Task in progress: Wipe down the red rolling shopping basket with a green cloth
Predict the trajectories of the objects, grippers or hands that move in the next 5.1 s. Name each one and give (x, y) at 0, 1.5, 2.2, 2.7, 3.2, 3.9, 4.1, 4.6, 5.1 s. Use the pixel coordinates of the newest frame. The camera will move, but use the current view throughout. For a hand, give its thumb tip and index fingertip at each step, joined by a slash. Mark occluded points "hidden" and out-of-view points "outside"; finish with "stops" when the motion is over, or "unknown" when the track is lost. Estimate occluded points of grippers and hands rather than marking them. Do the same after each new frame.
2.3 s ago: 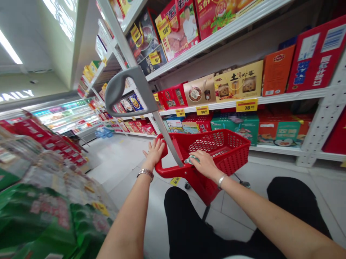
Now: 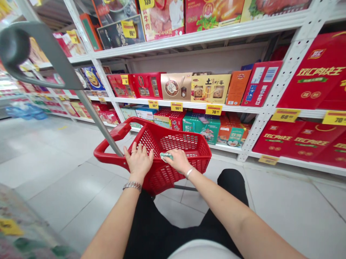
red rolling shopping basket: (170, 151) (152, 160) (155, 157) (165, 164) (171, 162) (169, 156) (169, 157) (169, 158) (170, 152)
green cloth: (166, 156) (170, 189) (168, 186) (173, 195) (190, 183) (171, 186) (180, 165) (173, 181) (153, 191)
left hand: (151, 150)/(148, 147) (149, 167)/(149, 165) (156, 163)/(155, 164) (160, 178)/(161, 173) (171, 176)/(169, 171) (156, 180)/(154, 167) (157, 179)/(155, 168) (155, 170)/(151, 161) (148, 174)/(151, 164)
right hand: (163, 158)/(165, 156) (171, 194)/(168, 187) (170, 188)/(169, 187) (176, 197)/(171, 192) (192, 184)/(188, 179) (176, 188)/(170, 185) (183, 166)/(178, 164) (171, 180)/(175, 180) (154, 193)/(152, 189)

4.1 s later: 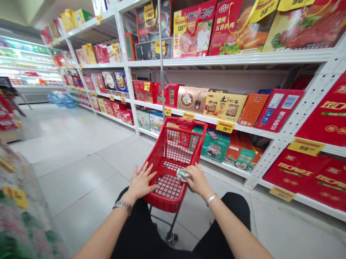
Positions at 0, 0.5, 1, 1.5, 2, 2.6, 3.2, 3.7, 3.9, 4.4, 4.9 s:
red rolling shopping basket: (173, 165) (173, 167) (175, 160) (178, 163) (179, 164) (178, 166) (182, 164) (181, 165) (180, 166) (176, 169) (171, 169)
green cloth: (183, 176) (173, 192) (152, 196) (192, 166) (192, 163) (170, 177) (202, 161) (180, 168) (173, 173) (213, 178) (185, 176)
left hand: (157, 185)/(157, 173) (157, 176)/(155, 166) (150, 178)/(155, 169) (155, 173)/(155, 168) (152, 173)/(154, 171) (156, 176)/(155, 172) (154, 170)/(156, 167) (154, 162)/(155, 159) (169, 161)/(172, 156) (166, 165)/(169, 164) (161, 165)/(164, 164)
right hand: (185, 178)/(181, 175) (171, 189)/(176, 191) (152, 199)/(151, 194) (196, 166)/(191, 162) (189, 165)/(192, 163) (170, 181)/(171, 175) (204, 162)/(204, 163) (183, 172)/(182, 171) (178, 176)/(175, 174) (215, 171)/(210, 163) (185, 180)/(186, 181)

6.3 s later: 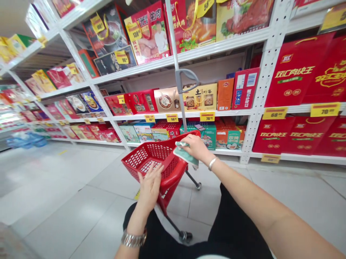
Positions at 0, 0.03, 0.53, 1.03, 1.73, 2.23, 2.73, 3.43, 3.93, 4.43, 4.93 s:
red rolling shopping basket: (158, 163) (159, 162) (157, 164) (160, 169) (166, 160) (171, 159) (179, 163) (179, 168) (178, 168) (175, 168) (171, 175)
green cloth: (184, 153) (186, 150) (190, 143) (186, 160) (182, 185) (167, 184) (159, 199) (168, 181) (179, 176) (193, 164) (179, 187)
left hand: (157, 173)/(165, 167) (158, 173)/(165, 166) (152, 172)/(162, 168) (123, 177)/(132, 172) (149, 165)/(151, 158) (154, 165)/(158, 158) (144, 167)/(151, 164) (138, 180)/(142, 173) (135, 179)/(137, 173) (125, 171)/(131, 167) (138, 180)/(136, 172)
right hand: (180, 147)/(180, 145) (181, 144)/(182, 142) (185, 137)/(187, 137) (186, 148)/(187, 150) (177, 177)/(174, 174) (167, 182)/(167, 180) (168, 204)/(158, 203) (162, 186)/(158, 173) (178, 168)/(181, 173) (192, 158)/(195, 162) (179, 181)/(182, 184)

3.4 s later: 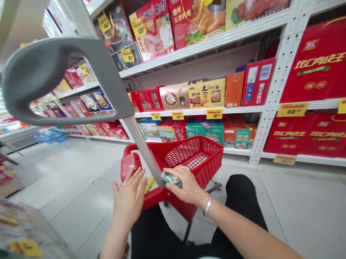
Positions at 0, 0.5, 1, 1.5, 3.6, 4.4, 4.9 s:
red rolling shopping basket: (183, 167) (182, 167) (179, 167) (175, 173) (179, 166) (171, 166) (169, 166)
green cloth: (171, 180) (183, 174) (199, 163) (183, 186) (198, 188) (192, 193) (201, 179)
left hand: (142, 178)/(146, 171) (140, 177)/(141, 170) (130, 168)/(136, 164) (142, 178)/(141, 170) (159, 158)/(159, 160) (170, 171)/(170, 172) (173, 170)/(172, 172)
right hand: (166, 185)/(162, 171) (183, 167)/(185, 172) (197, 156)/(200, 160) (183, 179)/(187, 183) (194, 181)/(198, 184) (191, 190)/(195, 190) (198, 173)/(203, 176)

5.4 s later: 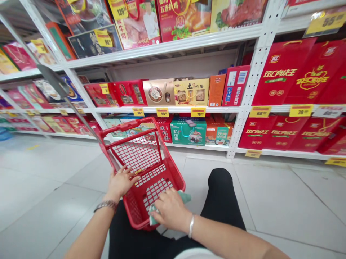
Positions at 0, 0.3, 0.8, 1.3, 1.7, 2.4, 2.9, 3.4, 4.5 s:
red rolling shopping basket: (148, 171) (152, 170) (159, 165) (158, 168) (158, 165) (159, 168) (165, 170) (162, 175) (160, 165)
green cloth: (157, 214) (166, 209) (173, 203) (171, 204) (172, 198) (175, 173) (182, 172) (177, 183) (192, 156)
left hand: (138, 174)/(136, 176) (155, 184)/(154, 181) (163, 191)/(164, 180) (154, 194)/(156, 182) (153, 187)/(153, 178) (131, 182)/(133, 171) (160, 188)/(159, 174) (162, 202)/(161, 185) (127, 176)/(128, 171)
right hand: (150, 214)/(158, 208) (161, 201)/(166, 201) (169, 196)/(172, 197) (168, 198)/(173, 200) (168, 192)/(173, 193) (169, 166)/(173, 166) (177, 160)/(180, 163) (173, 169)/(175, 171) (186, 143)/(188, 144)

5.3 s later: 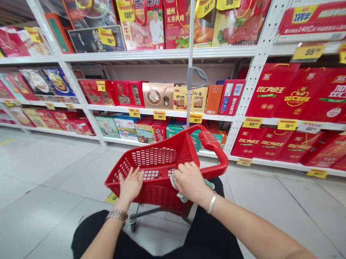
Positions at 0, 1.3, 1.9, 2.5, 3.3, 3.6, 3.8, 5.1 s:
red rolling shopping basket: (158, 173) (145, 170) (137, 176) (132, 179) (129, 179) (134, 179) (135, 178) (154, 169)
green cloth: (178, 186) (181, 167) (174, 167) (175, 165) (178, 152) (178, 156) (180, 165) (159, 168)
left hand: (141, 174)/(144, 173) (154, 192)/(157, 169) (136, 196)/(135, 170) (132, 201)/(126, 173) (138, 200)/(131, 169) (123, 201)/(121, 172) (103, 195)/(109, 172) (135, 180)/(133, 163)
right hand: (174, 177)/(177, 179) (174, 159)/(175, 160) (165, 158)/(166, 160) (171, 154)/(168, 156) (173, 142)/(171, 145) (173, 146)/(173, 149) (177, 153)/(176, 155) (151, 167)/(150, 171)

